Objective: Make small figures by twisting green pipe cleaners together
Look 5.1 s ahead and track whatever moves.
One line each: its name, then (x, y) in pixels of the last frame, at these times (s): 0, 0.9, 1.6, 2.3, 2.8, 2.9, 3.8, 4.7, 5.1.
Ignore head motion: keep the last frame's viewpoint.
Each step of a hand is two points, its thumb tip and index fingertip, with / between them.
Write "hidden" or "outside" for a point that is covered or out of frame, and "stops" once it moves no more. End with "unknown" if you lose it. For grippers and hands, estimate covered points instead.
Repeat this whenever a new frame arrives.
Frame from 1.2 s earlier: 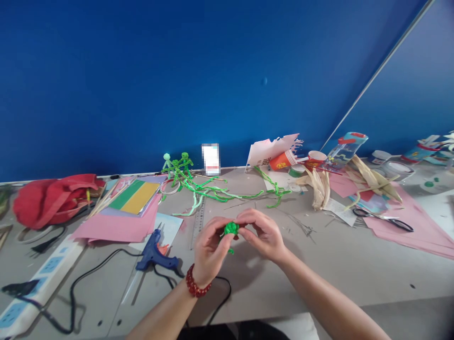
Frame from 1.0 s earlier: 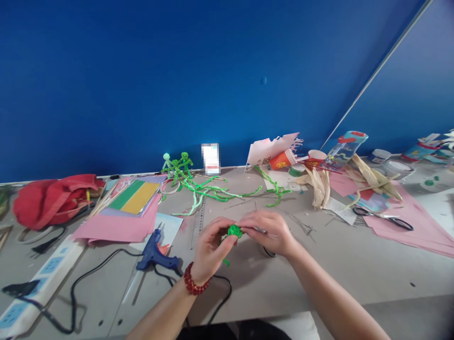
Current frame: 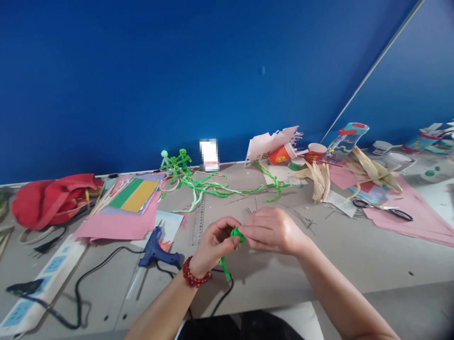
green pipe cleaner figure: (233, 243) (231, 235) (231, 233) (228, 240) (227, 236) (228, 236) (228, 237) (233, 247) (232, 249)
left hand: (241, 237)/(241, 232) (234, 236)/(231, 226) (235, 235)/(231, 227) (229, 236)/(228, 223) (226, 225)/(227, 218) (227, 224)/(227, 217) (230, 223)/(232, 219) (234, 233)/(236, 236) (233, 233)/(236, 238)
right hand: (245, 236)/(241, 241) (239, 231)/(239, 227) (236, 231)/(237, 226) (237, 234)/(236, 229) (237, 228)/(236, 213) (237, 227)/(234, 218) (241, 229)/(233, 230) (240, 256)/(234, 236) (241, 249)/(233, 236)

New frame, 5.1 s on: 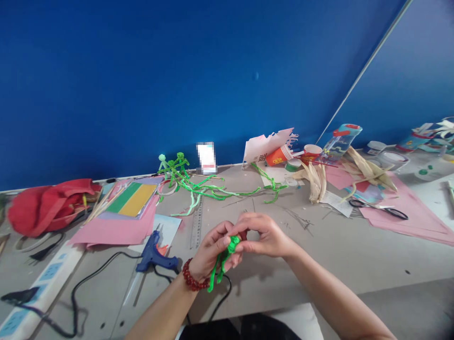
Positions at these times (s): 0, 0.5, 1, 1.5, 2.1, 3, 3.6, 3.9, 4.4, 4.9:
green pipe cleaner figure: (228, 251) (228, 245) (227, 244) (227, 246) (225, 244) (224, 241) (226, 230) (224, 228) (223, 230) (228, 234)
black-handled scissors: hidden hidden hidden hidden hidden hidden hidden (261, 234) (266, 231) (280, 258)
left hand: (229, 236)/(233, 241) (227, 232)/(235, 229) (223, 232)/(233, 231) (228, 236)/(231, 235) (221, 230)/(234, 230) (224, 231)/(228, 226) (229, 237)/(229, 224) (225, 230)/(226, 220) (220, 235)/(224, 223) (224, 239)/(228, 227)
right hand: (237, 252)/(230, 238) (232, 242)/(228, 227) (230, 242)/(227, 229) (231, 245)/(227, 230) (234, 245)/(228, 226) (235, 235)/(232, 236) (240, 230)/(237, 234) (253, 220)/(254, 223) (281, 238)/(279, 239) (282, 284)/(286, 274)

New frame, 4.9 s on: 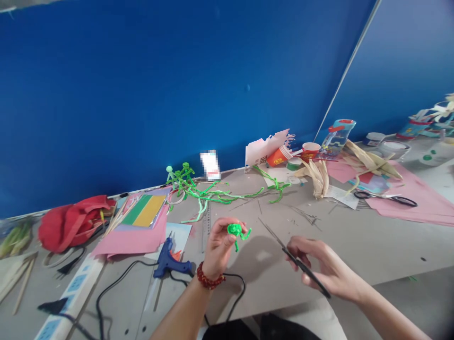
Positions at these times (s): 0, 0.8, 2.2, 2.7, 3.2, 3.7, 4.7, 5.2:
black-handled scissors: (287, 251) (276, 253) (273, 253) (273, 252) (271, 253) (269, 253) (267, 255) (265, 254)
right hand: (292, 275)/(296, 268) (283, 262)/(289, 259) (278, 261)/(286, 260) (278, 260)/(285, 258) (276, 259)/(285, 265) (274, 260)/(282, 264) (269, 265)/(282, 267) (264, 265)/(278, 265)

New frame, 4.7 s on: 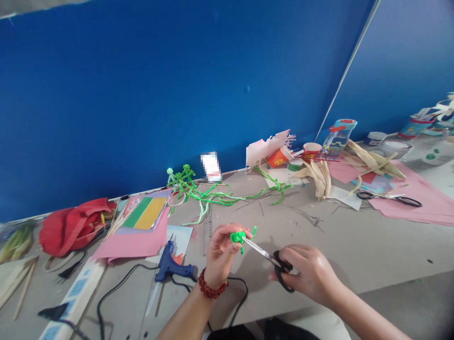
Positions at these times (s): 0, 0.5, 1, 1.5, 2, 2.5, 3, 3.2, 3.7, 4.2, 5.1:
black-handled scissors: (271, 259) (268, 257) (265, 255) (264, 252) (262, 253) (261, 249) (259, 249) stops
right hand: (272, 269)/(286, 271) (268, 268)/(282, 269) (266, 264)/(277, 264) (267, 260)/(277, 260) (265, 264)/(275, 257) (263, 260)/(273, 255) (264, 260)/(273, 255) (265, 260)/(273, 254) (262, 261)/(272, 253) stops

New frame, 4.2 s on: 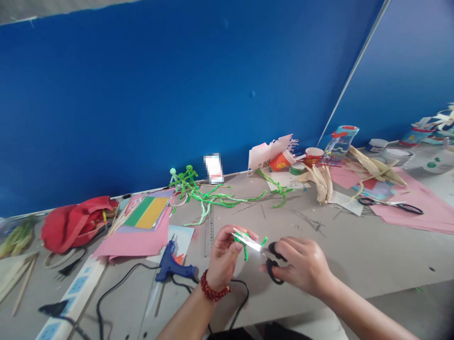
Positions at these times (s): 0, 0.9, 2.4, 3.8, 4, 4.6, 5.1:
green pipe cleaner figure: (242, 240) (242, 241) (242, 242) (239, 243) (240, 239) (247, 238) (247, 231)
black-handled scissors: (262, 249) (260, 248) (259, 245) (276, 234) (275, 244) stops
left hand: (241, 243)/(241, 234) (241, 244)/(240, 235) (244, 245)/(244, 237) (230, 229)/(240, 224) (236, 229)/(244, 224) (238, 231)/(237, 221) (246, 230)/(243, 226)
right hand: (264, 264)/(277, 257) (262, 261)/(276, 256) (262, 256)/(273, 247) (285, 246)/(284, 242) (265, 235)/(265, 224) (249, 234)/(241, 223) (252, 220)/(245, 209)

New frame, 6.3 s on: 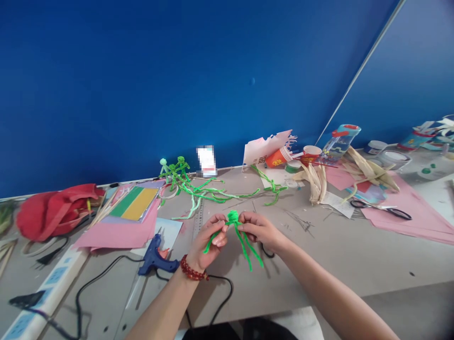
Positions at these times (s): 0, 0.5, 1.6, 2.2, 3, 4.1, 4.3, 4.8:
green pipe cleaner figure: (235, 228) (236, 224) (232, 227) (237, 229) (247, 216) (243, 218) (241, 220) (239, 222)
left hand: (226, 223)/(224, 221) (236, 227)/(233, 221) (234, 225)/(233, 228) (239, 231)/(234, 231) (235, 226)/(230, 238) (238, 227)/(236, 227) (238, 231)/(237, 228) (238, 231)/(239, 230)
right hand: (236, 226)/(244, 228) (236, 221)/(243, 225) (234, 225)/(238, 225) (234, 230)/(237, 226) (245, 212)/(248, 211) (243, 215)/(244, 215) (242, 215)/(242, 216) (240, 218)/(243, 220)

